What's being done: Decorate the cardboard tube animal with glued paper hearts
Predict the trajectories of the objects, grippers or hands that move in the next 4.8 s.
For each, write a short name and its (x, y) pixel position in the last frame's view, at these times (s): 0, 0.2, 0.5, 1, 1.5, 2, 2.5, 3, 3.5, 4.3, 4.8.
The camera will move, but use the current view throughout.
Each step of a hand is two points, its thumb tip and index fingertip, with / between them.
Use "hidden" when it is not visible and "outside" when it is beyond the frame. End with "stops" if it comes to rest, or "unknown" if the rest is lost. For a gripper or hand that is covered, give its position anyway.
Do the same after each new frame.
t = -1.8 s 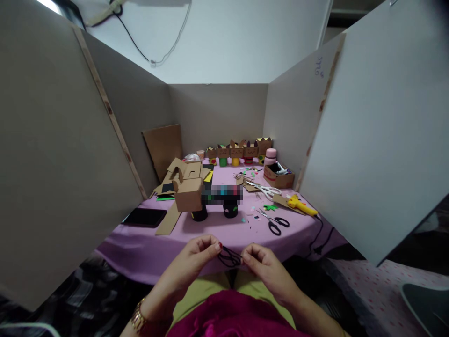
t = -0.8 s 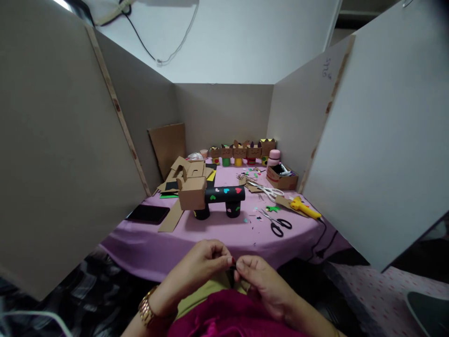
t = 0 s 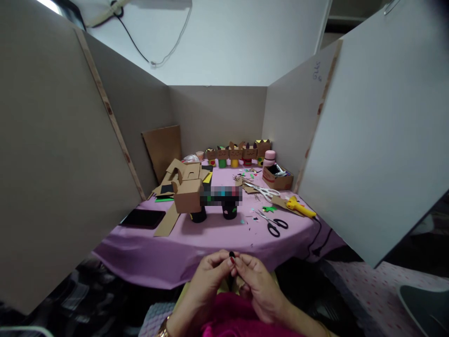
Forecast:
black yarn bundle: (232, 259) (231, 260) (236, 278) (236, 281) (227, 267) (221, 261) (225, 267) (227, 257) (230, 269) (233, 269) (234, 270)
left hand: (237, 260)/(237, 264) (236, 259)/(234, 269) (240, 265)/(236, 276) (240, 263)/(240, 275) (228, 249)/(229, 253) (227, 249)/(226, 257) (233, 257)/(227, 271) (231, 253)/(224, 260) (232, 255)/(228, 264) (238, 259)/(230, 273) (238, 264)/(232, 273)
right hand: (235, 257)/(232, 272) (234, 261)/(232, 279) (238, 260)/(232, 258) (234, 254)/(238, 264) (232, 280)/(233, 278) (244, 260)/(244, 269) (249, 250)/(248, 258) (246, 251)/(246, 259) (229, 265)/(232, 269) (237, 257)/(238, 267) (237, 257)/(238, 266)

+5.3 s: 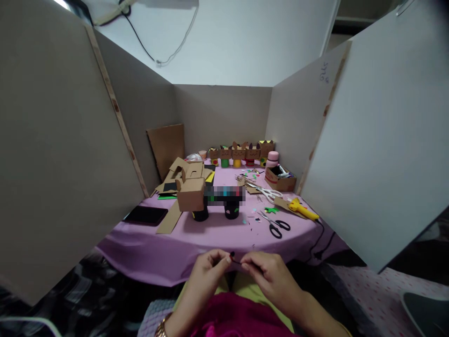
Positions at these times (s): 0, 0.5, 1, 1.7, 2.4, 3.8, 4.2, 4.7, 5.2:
black yarn bundle: (233, 262) (242, 277) (235, 266) (232, 261) (233, 267) (232, 273) stops
left hand: (233, 257)/(231, 266) (241, 278)/(241, 288) (235, 263)/(237, 271) (233, 256)/(231, 263) (239, 263)/(234, 266) (235, 262)/(231, 267) (240, 260)/(237, 269) (233, 254)/(229, 262) (234, 258)/(229, 262)
right hand: (244, 264)/(240, 274) (232, 263)/(240, 265) (235, 255)/(239, 266) (234, 263)/(233, 256) (235, 257)/(236, 261) (235, 263)/(239, 264) (234, 260)/(236, 258) (236, 259)/(232, 268) (233, 266)/(239, 275)

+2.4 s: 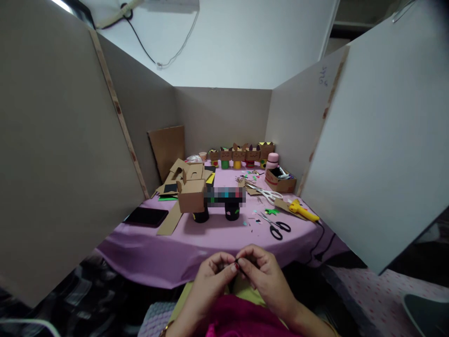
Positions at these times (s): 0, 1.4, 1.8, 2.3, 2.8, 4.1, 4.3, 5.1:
black yarn bundle: (235, 269) (234, 274) (234, 275) (233, 271) (233, 275) (232, 277) (231, 278) (236, 276)
left hand: (241, 264)/(235, 267) (236, 263)/(232, 269) (241, 261)/(238, 270) (234, 255)/(231, 263) (236, 259)/(230, 263) (237, 261)/(233, 267) (233, 257)/(228, 265) (237, 259)/(232, 272)
right hand: (237, 258)/(237, 262) (236, 264)/(240, 265) (236, 261)/(237, 259) (237, 260)/(234, 269) (235, 267)/(240, 276) (239, 284)/(238, 297) (239, 285)/(236, 295) (238, 259)/(237, 265)

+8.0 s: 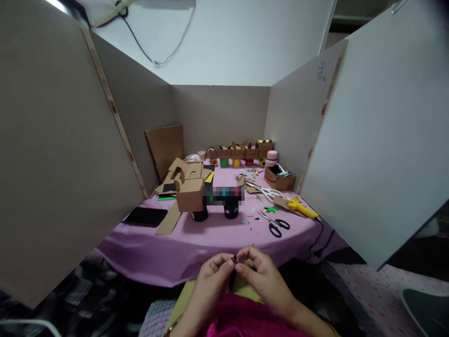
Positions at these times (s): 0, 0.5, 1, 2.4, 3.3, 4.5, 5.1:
black yarn bundle: (233, 272) (232, 272) (233, 276) hidden (234, 274) (226, 278) (229, 277)
left hand: (238, 258)/(235, 268) (236, 257)/(233, 262) (235, 268)/(241, 266) (239, 275)/(242, 285) (231, 270)/(237, 264) (236, 276)/(234, 277) (230, 266)/(227, 264)
right hand: (235, 266)/(237, 264) (237, 265)/(236, 276) (235, 261)/(235, 271) (237, 267)/(240, 273) (232, 264)/(239, 272) (236, 275)/(236, 282) (232, 271)/(234, 280)

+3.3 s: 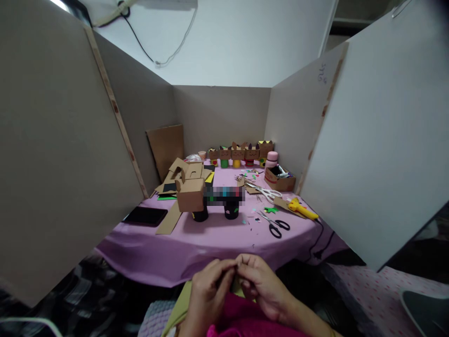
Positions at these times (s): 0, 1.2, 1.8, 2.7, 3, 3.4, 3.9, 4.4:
black yarn bundle: (235, 273) (226, 278) (229, 277) stops
left hand: (231, 270)/(238, 264) (237, 276)/(234, 277) (231, 265)/(227, 263) (231, 264)/(230, 267) stops
right hand: (233, 264)/(239, 272) (236, 275)/(236, 281) (232, 271)/(234, 280) (234, 273)/(231, 280) (233, 270)/(231, 277) (233, 265)/(234, 273) (234, 267)/(233, 276) (231, 270)/(235, 273)

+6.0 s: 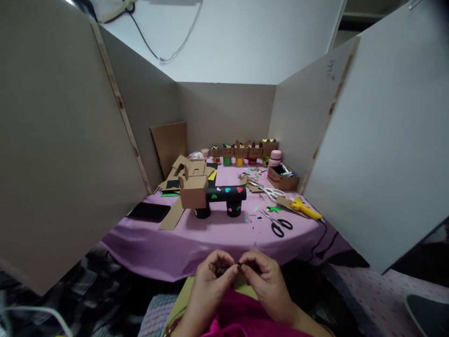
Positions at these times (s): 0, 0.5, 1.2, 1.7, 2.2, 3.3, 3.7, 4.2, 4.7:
left hand: (240, 267)/(234, 267) (236, 264)/(234, 268) (231, 257)/(228, 261) (235, 262)/(234, 268) (237, 260)/(234, 267) (233, 258)/(229, 266) (231, 256)/(227, 264) (238, 263)/(234, 270) (237, 260)/(233, 268)
right hand: (240, 265)/(240, 271) (240, 265)/(241, 272) (236, 269)/(239, 276) (235, 272)/(232, 264) (237, 266)/(240, 273) (238, 263)/(240, 275) (236, 267)/(238, 279) (235, 271)/(236, 267) (239, 261)/(239, 276)

